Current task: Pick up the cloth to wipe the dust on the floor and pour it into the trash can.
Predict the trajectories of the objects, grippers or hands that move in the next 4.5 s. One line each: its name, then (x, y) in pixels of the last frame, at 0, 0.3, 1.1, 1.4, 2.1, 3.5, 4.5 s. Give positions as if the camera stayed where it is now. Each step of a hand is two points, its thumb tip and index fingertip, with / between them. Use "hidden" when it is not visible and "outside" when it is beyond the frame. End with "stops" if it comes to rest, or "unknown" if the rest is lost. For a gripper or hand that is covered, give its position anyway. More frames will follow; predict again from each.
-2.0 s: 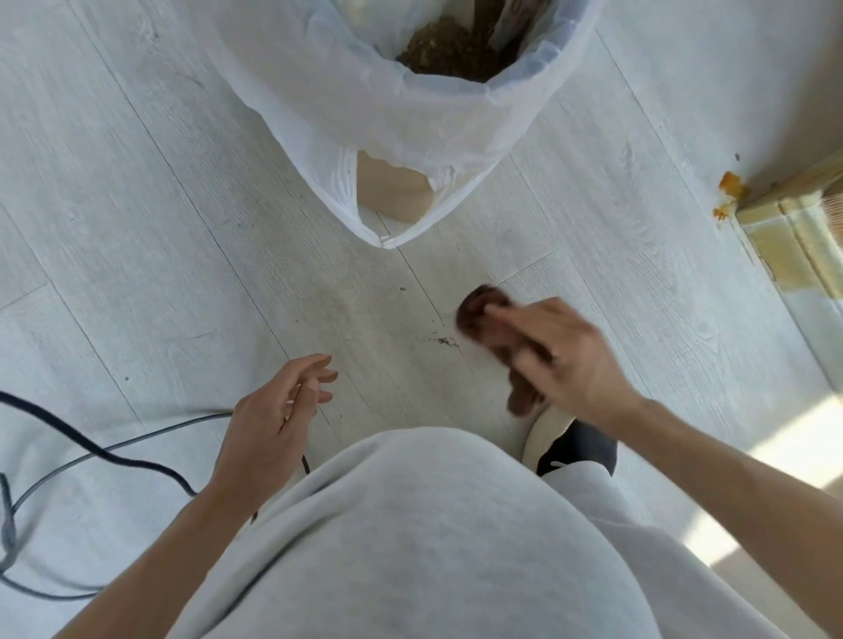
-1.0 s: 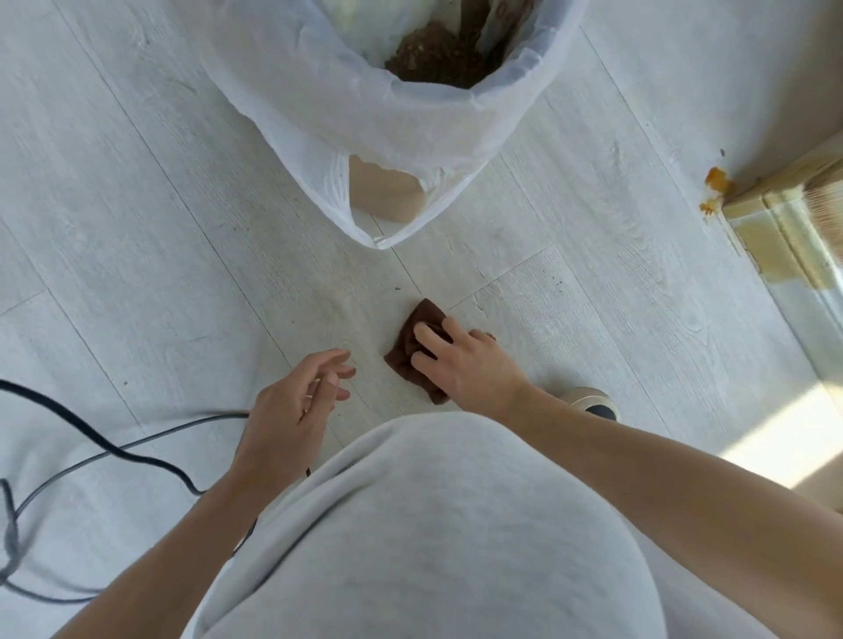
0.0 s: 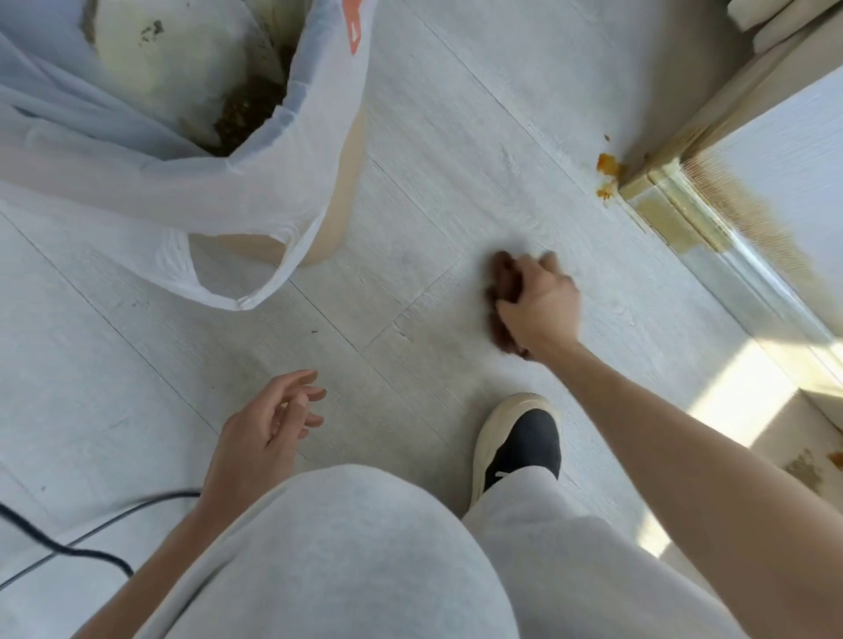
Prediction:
brown cloth: (508, 300) (268, 410) hidden hidden outside hidden outside
left hand: (298, 396)/(318, 374) (234, 380)/(258, 358) unknown
right hand: (507, 299)/(514, 278) (258, 410)/(241, 389) unknown

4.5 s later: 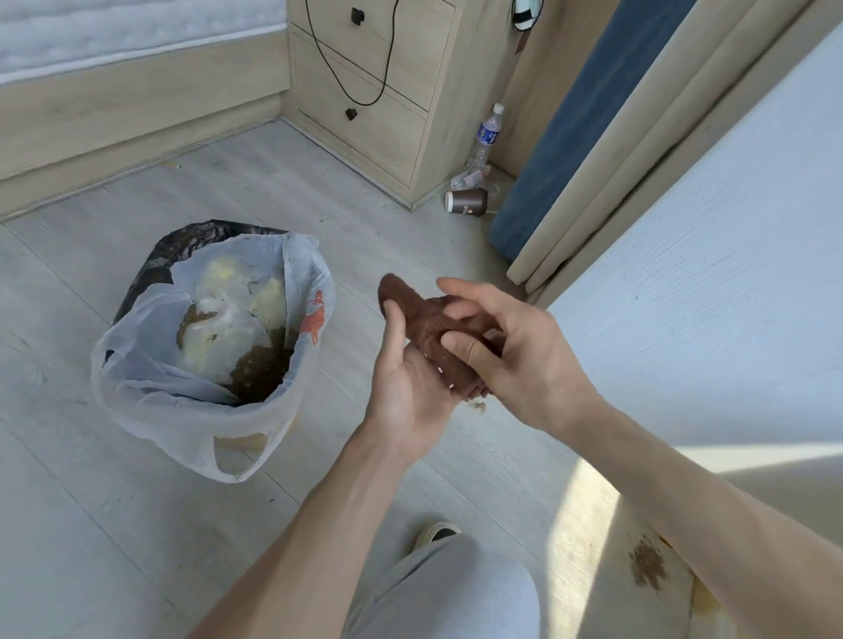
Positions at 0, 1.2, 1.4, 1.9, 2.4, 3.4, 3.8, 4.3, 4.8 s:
brown cloth: (435, 332) (428, 327) (421, 321) (472, 359) (472, 366) (525, 396) (607, 449) (691, 544) (632, 507)
trash can with white bag: (217, 343) (217, 343) (217, 343) (217, 343) (217, 343) (326, 359) (509, 477) stops
left hand: (391, 298)/(467, 313) (369, 321)/(462, 323) (374, 317)/(460, 316) (459, 297)/(480, 310) (454, 301)/(471, 329) (403, 407)/(389, 412) (592, 422)/(572, 391) (699, 493)/(683, 485) (641, 476)/(628, 468)
right hand: (450, 339)/(442, 288) (425, 339)/(434, 337) (419, 320)/(422, 313) (485, 286)/(489, 287) (455, 348)/(453, 346) (516, 400)/(512, 388) (602, 469)/(599, 414) (688, 562)/(704, 496) (664, 490)/(662, 510)

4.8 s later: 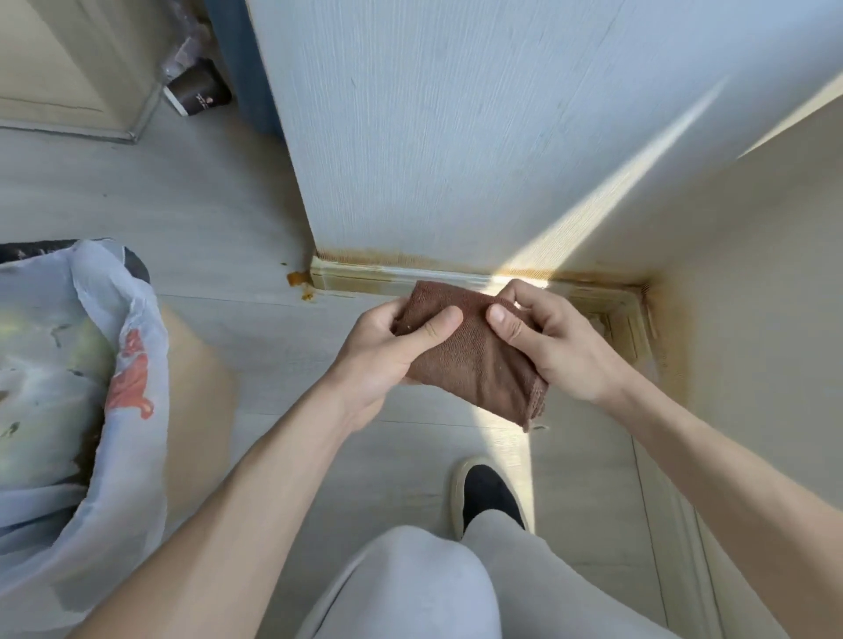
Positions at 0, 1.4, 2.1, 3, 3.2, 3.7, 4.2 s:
brown cloth: (470, 353) (607, 404) (592, 348) (602, 335) (564, 332) (547, 333) (531, 339)
left hand: (458, 315)/(455, 308) (513, 413)/(514, 417) (455, 399)/(450, 349) stops
right hand: (491, 313)/(506, 333) (608, 382)/(617, 390) (591, 357)/(602, 349) (603, 333)/(611, 328) (567, 342)/(568, 330) (555, 344)/(542, 328) (544, 342)/(541, 347)

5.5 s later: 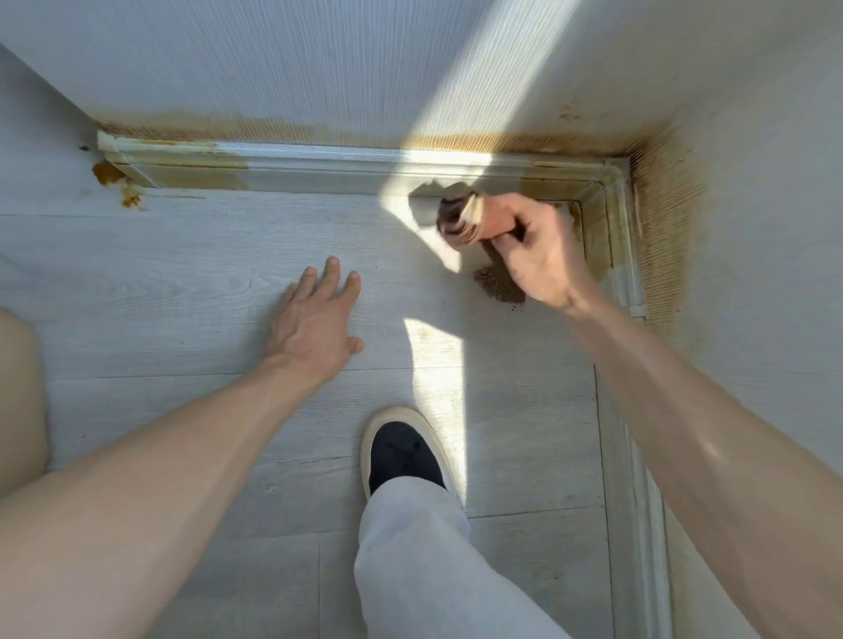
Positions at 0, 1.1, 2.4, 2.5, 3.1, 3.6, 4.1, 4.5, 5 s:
brown cloth: (474, 220) (559, 285) hidden hidden (513, 288) (541, 263) (484, 273) (486, 273) (480, 280)
trash can with white bag: (20, 399) (20, 399) outside outside outside (1, 302) stops
left hand: (359, 335)/(351, 266) (360, 336)/(351, 267) outside outside (159, 243)/(108, 301) (393, 366)/(420, 349) (380, 384)/(398, 370) (386, 397)/(402, 382) (379, 394)/(394, 381)
right hand: (496, 233)/(473, 215) (567, 257)/(579, 266) unknown

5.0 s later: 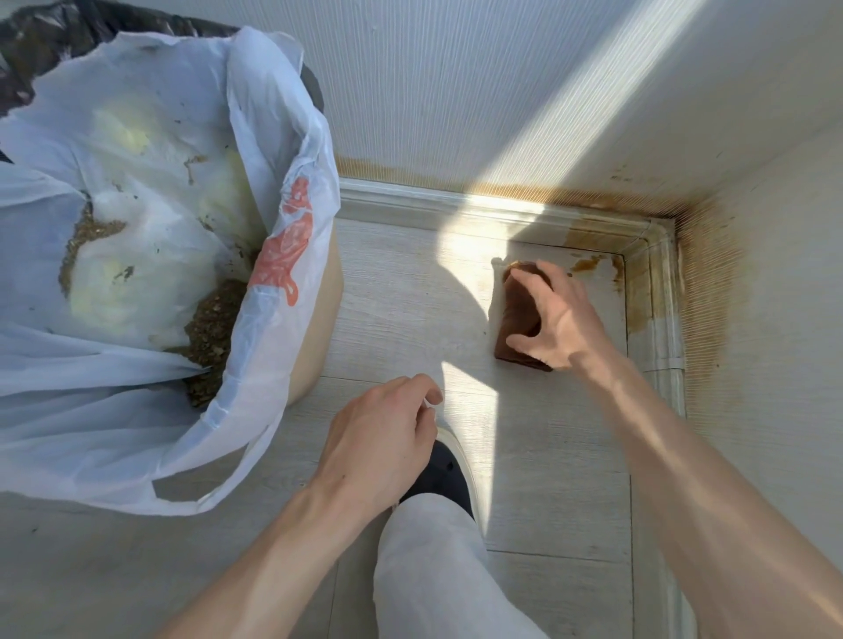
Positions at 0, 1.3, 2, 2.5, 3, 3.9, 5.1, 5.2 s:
brown cloth: (523, 316) (517, 340) (589, 217) (10, 201) (74, 164) (65, 152) (94, 142) (70, 132)
pile of brown dust: hidden hidden hidden hidden (90, 192) (77, 123) hidden hidden
left hand: (423, 403)/(438, 394) (412, 391)/(430, 384) (143, 202)/(172, 151) outside outside (72, 351)/(119, 296) outside outside/(35, 162)
right hand: (509, 341)/(519, 272) (518, 360)/(510, 339) (584, 215)/(600, 154) outside outside/(50, 131) (32, 49)/outside outside outside/(7, 81)

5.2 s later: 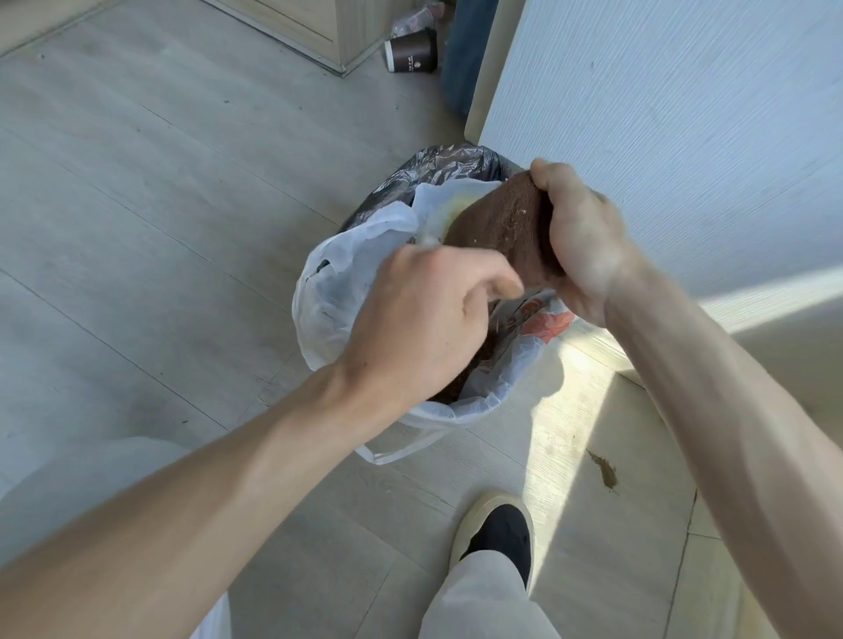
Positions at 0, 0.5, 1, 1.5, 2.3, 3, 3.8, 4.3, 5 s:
brown cloth: (507, 231) (500, 241) (520, 231) (539, 215) (540, 233) (565, 214) (615, 192) (752, 203) (778, 293)
left hand: (459, 278)/(517, 248) (433, 297)/(478, 284) (439, 317)/(482, 248) (416, 254)/(462, 200) (419, 279)/(457, 252) (563, 183)/(549, 204) (631, 165)/(636, 170) outside/(746, 136) outside/(765, 236)
right hand: (527, 162)/(502, 203) (532, 157)/(513, 211) (521, 186)/(510, 204) (559, 131)/(549, 170) (542, 159)/(528, 207) (613, 151)/(556, 200) (613, 144)/(590, 205) (822, 213)/(769, 190) (823, 325)/outside

